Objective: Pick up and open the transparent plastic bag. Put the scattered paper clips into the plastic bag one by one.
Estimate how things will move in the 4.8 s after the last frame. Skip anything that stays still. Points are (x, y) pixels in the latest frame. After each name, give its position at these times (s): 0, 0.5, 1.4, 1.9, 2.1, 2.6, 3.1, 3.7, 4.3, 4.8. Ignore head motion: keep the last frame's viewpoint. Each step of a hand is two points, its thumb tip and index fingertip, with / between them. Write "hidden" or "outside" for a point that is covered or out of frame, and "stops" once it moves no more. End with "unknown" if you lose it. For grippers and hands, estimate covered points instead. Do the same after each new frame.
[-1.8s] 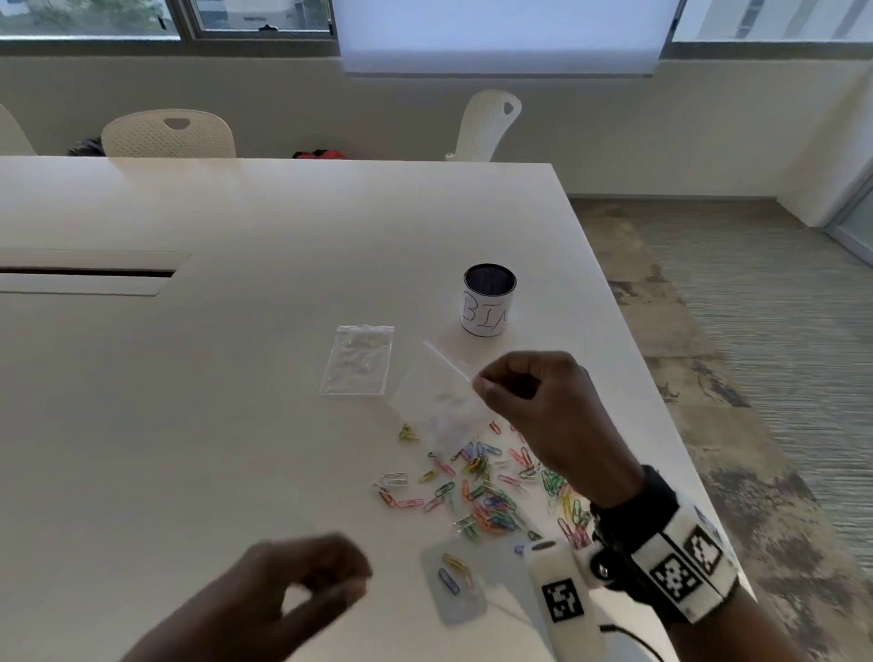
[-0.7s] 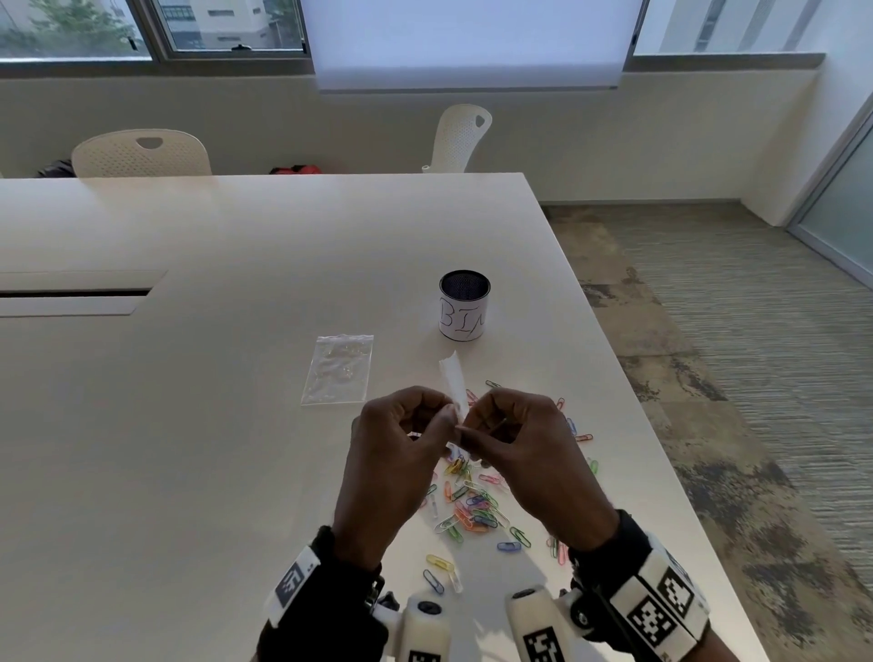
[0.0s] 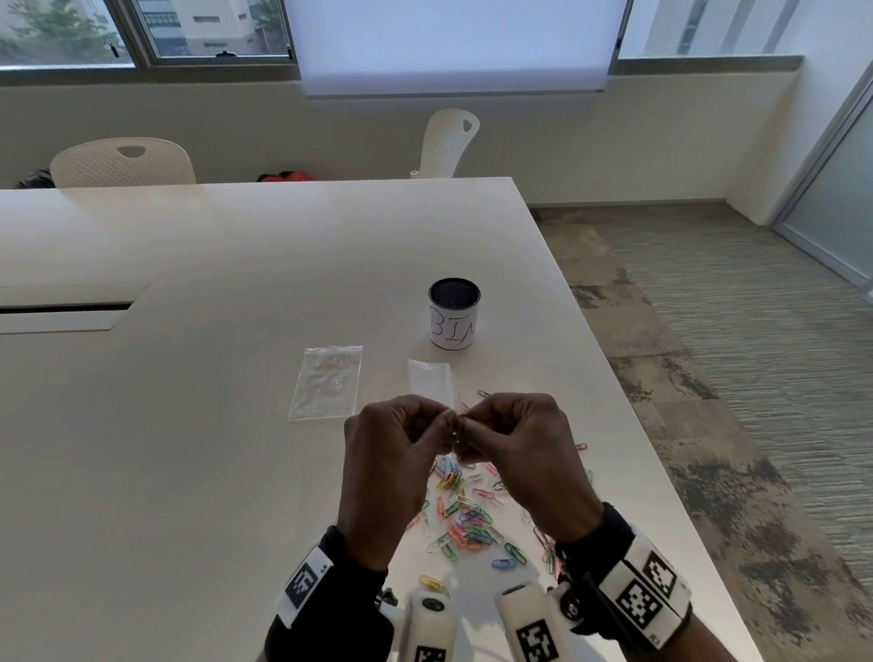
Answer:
transparent plastic zip bag: (432, 386) (428, 379) (444, 372) (441, 375) (441, 375) (406, 404) (349, 406) (369, 415) (384, 417) (376, 423)
small pinch of paper clips: hidden hidden hidden hidden hidden hidden hidden (443, 436) (419, 381) (387, 401)
left hand: (455, 416)/(456, 414) (458, 412)/(456, 406) (436, 393)/(429, 391) (435, 392)/(428, 378) (442, 391)/(416, 366) (431, 448)/(418, 363) (365, 446)/(350, 377) (384, 451)/(372, 388) (401, 451)/(384, 388) (397, 448)/(384, 392)
right hand: (457, 420)/(458, 426) (452, 397)/(452, 393) (458, 391)/(477, 369) (451, 387)/(463, 369) (465, 370)/(471, 371) (433, 392)/(438, 387) (435, 429)/(438, 385) (444, 428)/(444, 433) (432, 392)/(429, 385) (389, 406)/(381, 396)

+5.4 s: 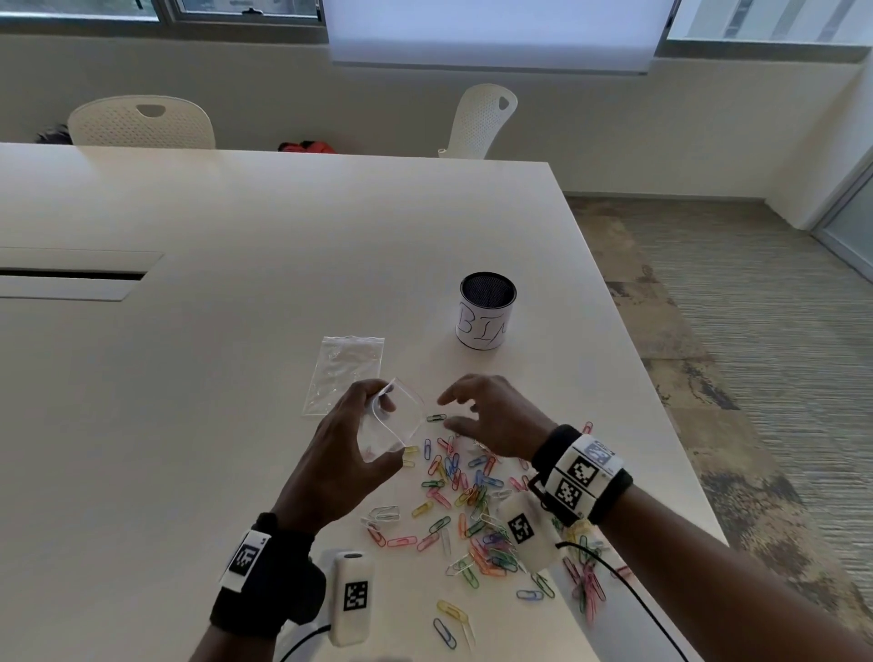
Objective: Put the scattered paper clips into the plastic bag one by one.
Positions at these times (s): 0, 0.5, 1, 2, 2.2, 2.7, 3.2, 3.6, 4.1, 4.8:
transparent plastic zip bag: (389, 420) (392, 420) (392, 421) (392, 424) (387, 427) (339, 413) (331, 417) (348, 419) (370, 418) (397, 418)
bunch of colored paper clips: (454, 464) (457, 467) (454, 471) (408, 403) (398, 420) hidden hidden hidden hidden hidden
bunch of yellow and red paper clips: (409, 456) (409, 456) (409, 456) (409, 456) (409, 456) (409, 456) (389, 488) (427, 481) (428, 492) (431, 383)
left hand: (410, 453)/(391, 396) (412, 454)/(396, 397) (410, 454)/(395, 396) (409, 454)/(396, 396) (405, 454)/(390, 397) (356, 439)/(341, 386) (347, 442)/(331, 390) (361, 445)/(349, 394) (380, 446)/(369, 390) (410, 448)/(398, 394)
right hand: (446, 422)/(438, 403) (459, 490)/(433, 445) (458, 464)/(453, 465) (412, 410)/(409, 401) (400, 406)/(392, 390) (423, 420)/(413, 417) (369, 530)/(357, 502) (413, 507)/(400, 483) (433, 491)/(414, 482) (437, 391)/(438, 377)

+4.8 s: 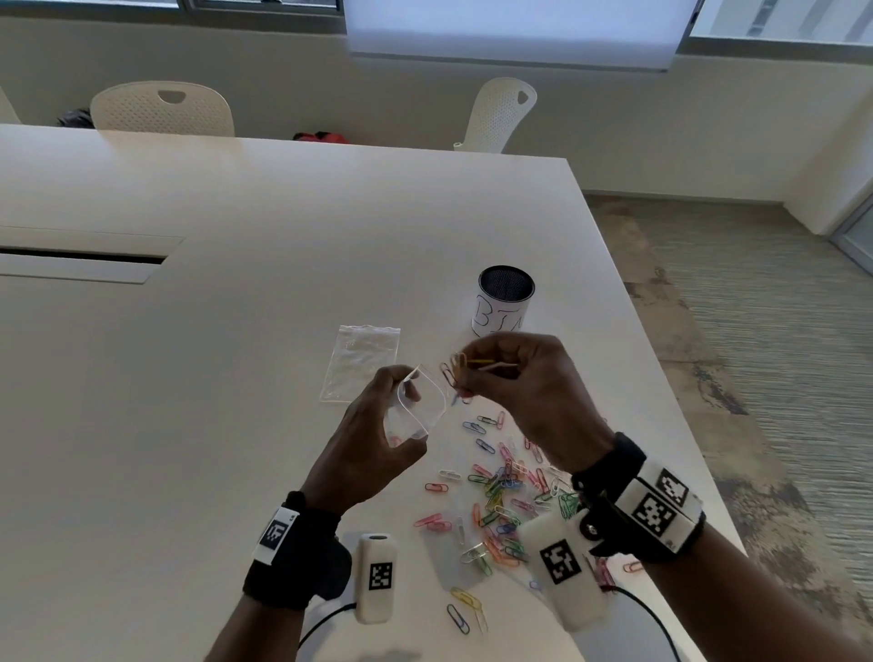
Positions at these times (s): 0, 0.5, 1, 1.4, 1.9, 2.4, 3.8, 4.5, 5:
bunch of yellow and red paper clips: (454, 371) (415, 391) hidden hidden hidden hidden hidden hidden hidden
bunch of blue and green paper clips: hidden hidden hidden (500, 475) (503, 464) (496, 472) (421, 386) hidden hidden
bunch of red and pink paper clips: hidden hidden (434, 521) (434, 521) (434, 521) (434, 521) (434, 521) (431, 524) (470, 487)
left hand: (427, 436)/(417, 383) (437, 436)/(427, 381) (444, 426)/(428, 376) (445, 424)/(428, 373) (442, 427)/(427, 375) (443, 426)/(428, 375) (448, 424)/(438, 377) (434, 422)/(419, 372) (435, 420)/(418, 370)
right hand: (459, 380)/(460, 367) (417, 396)/(411, 392) (528, 376)/(520, 367) (499, 405)/(484, 403) (499, 498)/(484, 441) (496, 466)/(487, 466) (427, 387)/(421, 380) (427, 530)/(414, 483) (468, 494)/(461, 483)

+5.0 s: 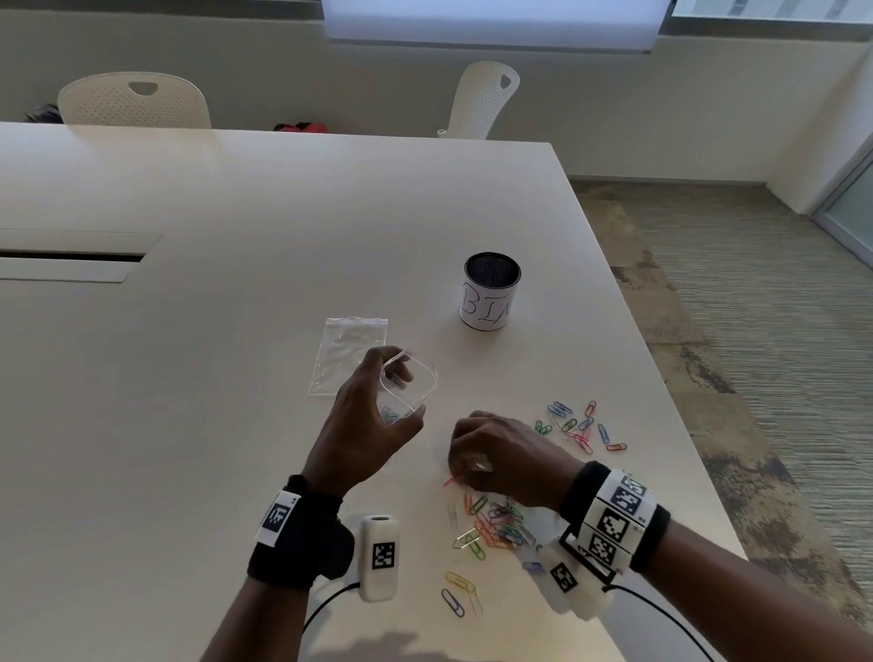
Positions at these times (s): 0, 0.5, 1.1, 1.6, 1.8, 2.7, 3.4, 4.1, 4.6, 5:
transparent plastic zip bag: (406, 386) (411, 387) (411, 390) (417, 392) (411, 398) (434, 390) stops
bunch of red and pink paper clips: (461, 474) (466, 471) (490, 444) (437, 357) (426, 387) hidden hidden hidden hidden hidden
bunch of red and blue paper clips: hidden hidden hidden hidden hidden (582, 424) (582, 424) (553, 442) (549, 430) (515, 377)
left hand: (424, 409)/(406, 360) (429, 410)/(411, 360) (427, 414)/(409, 363) (436, 416)/(416, 363) (435, 414)/(421, 363) (449, 414)/(437, 365) (445, 416)/(435, 370) stops
right hand: (459, 480)/(452, 470) (468, 486)/(457, 458) (496, 451)/(494, 448) (438, 374)/(443, 367) (416, 383)/(419, 382) (596, 396)/(588, 389) (562, 409)/(551, 391) (528, 451)/(515, 440) (535, 439)/(529, 428) (495, 387)/(491, 370)

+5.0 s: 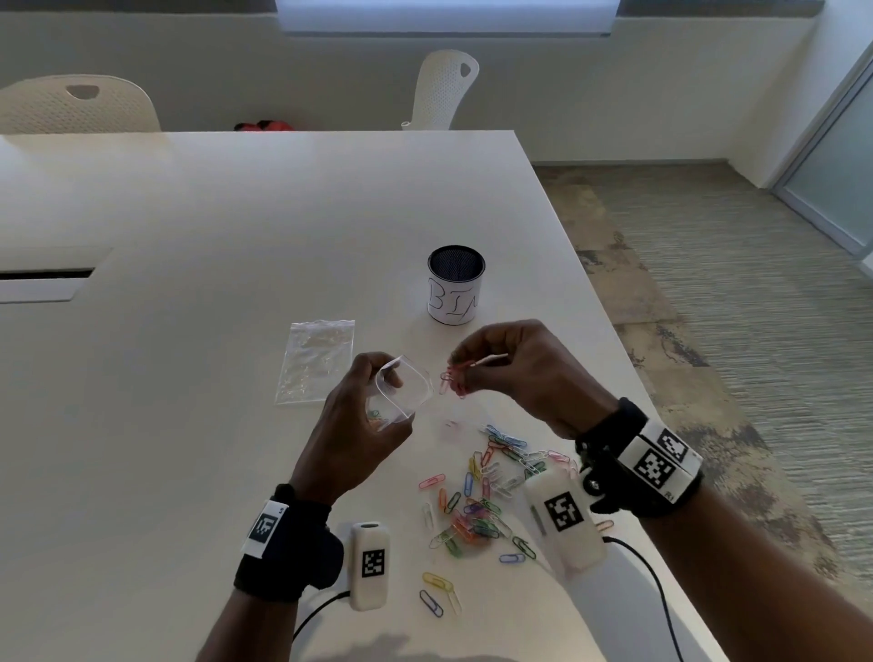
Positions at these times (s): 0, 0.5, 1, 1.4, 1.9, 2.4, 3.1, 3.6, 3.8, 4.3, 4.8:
transparent plastic zip bag: (398, 392) (385, 399) (389, 389) (389, 389) (393, 391) (391, 391) (393, 392) (384, 397) (382, 401) (379, 393) (374, 399)
bunch of red and blue paper clips: (452, 378) (383, 388) hidden hidden hidden hidden hidden hidden hidden hidden hidden
bunch of colored paper clips: hidden hidden hidden hidden (509, 449) (485, 458) (493, 426) (400, 386) (382, 401) hidden hidden
left hand: (415, 417)/(396, 370) (407, 414)/(389, 366) (409, 413)/(388, 365) (404, 414)/(386, 365) (406, 415)/(390, 369) (404, 415)/(387, 368) (407, 418)/(389, 369) (406, 417)/(388, 365) (404, 417)/(387, 369) (394, 416)/(376, 368) (389, 422)/(369, 373)
right hand: (458, 383)/(454, 366) (396, 377)/(383, 367) (443, 403)/(433, 398) (486, 438)/(467, 442) (505, 490)/(489, 436) (478, 462)/(466, 451) (493, 420)/(490, 412) (392, 376)/(389, 366) (388, 380)/(379, 371) (423, 515)/(410, 464) (428, 562)/(410, 524)

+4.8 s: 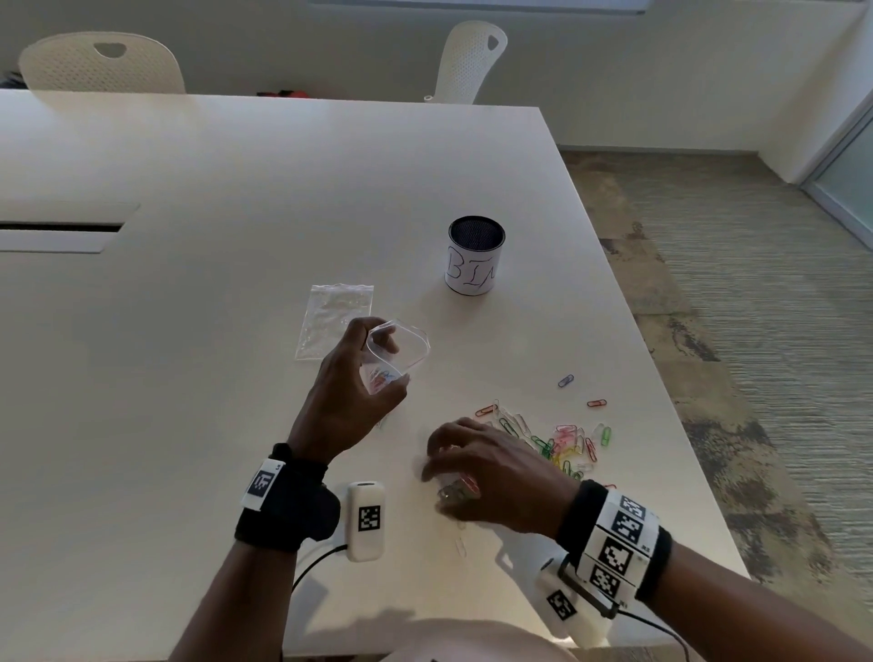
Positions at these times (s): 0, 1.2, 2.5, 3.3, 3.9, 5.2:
transparent plastic zip bag: (393, 356) (397, 357) (402, 358) (403, 356) (407, 353) (412, 357)
bunch of orange and red paper clips: (462, 489) (488, 468) (438, 347) hidden hidden hidden
left hand: (406, 379)/(389, 331) (409, 381)/(390, 333) (419, 382)/(404, 339) (416, 379)/(400, 334) (415, 379)/(402, 336) (420, 380)/(408, 336)
right hand: (437, 509)/(421, 476) (479, 492)/(438, 450) (433, 331)/(431, 322) (455, 326)/(444, 322) (499, 392)/(474, 402) (499, 424)/(493, 420)

